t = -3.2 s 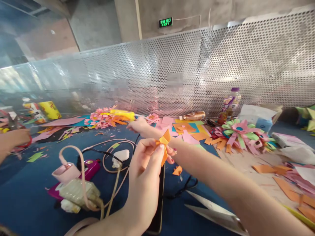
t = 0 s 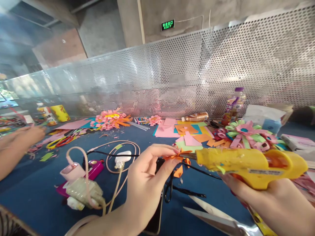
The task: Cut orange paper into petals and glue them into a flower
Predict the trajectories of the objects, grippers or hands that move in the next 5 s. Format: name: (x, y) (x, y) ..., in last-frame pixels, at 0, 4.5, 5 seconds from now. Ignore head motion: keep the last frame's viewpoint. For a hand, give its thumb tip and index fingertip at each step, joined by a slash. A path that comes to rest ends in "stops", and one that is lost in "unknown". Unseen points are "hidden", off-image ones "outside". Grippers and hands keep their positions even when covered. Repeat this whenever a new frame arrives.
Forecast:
yellow hot glue gun: (249, 167) hidden (114, 134)
left hand: (177, 159)/(174, 157) (174, 162)/(170, 164) (173, 156)/(168, 160)

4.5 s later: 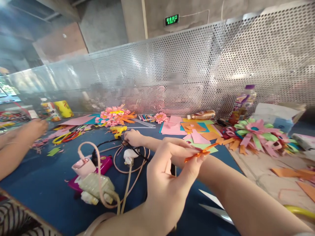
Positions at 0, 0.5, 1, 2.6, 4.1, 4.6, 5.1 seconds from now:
orange paper flower piece: (201, 153) (197, 147) (188, 139) (215, 162) (231, 175) (227, 171) (211, 157)
folded orange paper petal: hidden hidden hidden (236, 161) hidden (238, 172) (227, 161)
left hand: (201, 157)/(196, 159) (198, 151)/(192, 155) (190, 143)/(187, 144) (217, 165)/(215, 168) (222, 176)/(226, 178) (225, 174)/(223, 174) (215, 161)/(207, 158)

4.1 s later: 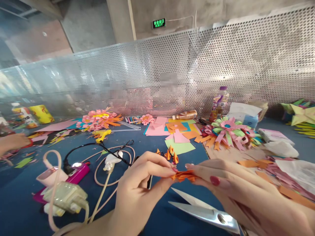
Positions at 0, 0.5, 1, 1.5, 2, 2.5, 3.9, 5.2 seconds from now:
orange paper flower piece: (179, 175) (178, 170) (171, 158) (172, 159) (172, 160) (173, 162) (174, 163) (187, 213)
folded orange paper petal: hidden (188, 171) (183, 161) (183, 163) (182, 163) (183, 165) (186, 169) (208, 221)
left hand: (173, 177)/(173, 178) (176, 174)/(174, 174) (173, 162)/(170, 159) (173, 162)/(173, 159) (175, 163)/(174, 160) (175, 164)/(175, 162) (175, 166)/(173, 162) (191, 206)/(194, 215)

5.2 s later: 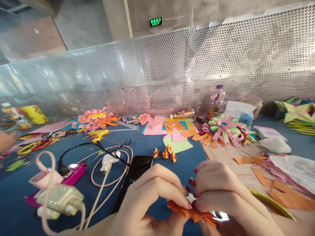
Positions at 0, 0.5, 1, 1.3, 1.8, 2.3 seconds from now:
orange paper flower piece: (183, 210) (175, 182) (171, 171) (171, 170) (172, 173) (173, 173)
folded orange paper petal: (204, 218) (193, 184) (186, 173) stops
left hand: (188, 203)/(190, 212) (180, 184)/(181, 191) (176, 173)/(178, 181) (176, 174)/(178, 182) (175, 177)/(177, 184) (176, 177)/(180, 181)
right hand: (197, 213)/(195, 211) (191, 181)/(191, 185) (187, 176)/(191, 191) (187, 176)/(196, 193) (189, 178)/(199, 196) (190, 181)/(192, 193)

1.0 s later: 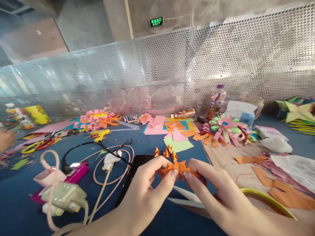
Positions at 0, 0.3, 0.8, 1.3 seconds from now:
right hand: (187, 174)/(191, 188) (188, 174)/(197, 191) (190, 177)/(199, 194) (191, 179)/(193, 191)

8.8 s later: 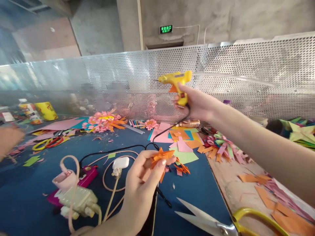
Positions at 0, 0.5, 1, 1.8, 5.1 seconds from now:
yellow hot glue gun: (177, 82) (197, 120) (223, 168) (226, 169) (152, 128)
orange paper flower piece: (162, 158) (164, 156) (161, 153) (169, 162) (168, 164)
left hand: (162, 162)/(162, 157) (166, 157)/(165, 157) (162, 155)/(161, 154) (167, 165)/(170, 163) (168, 165)/(168, 169)

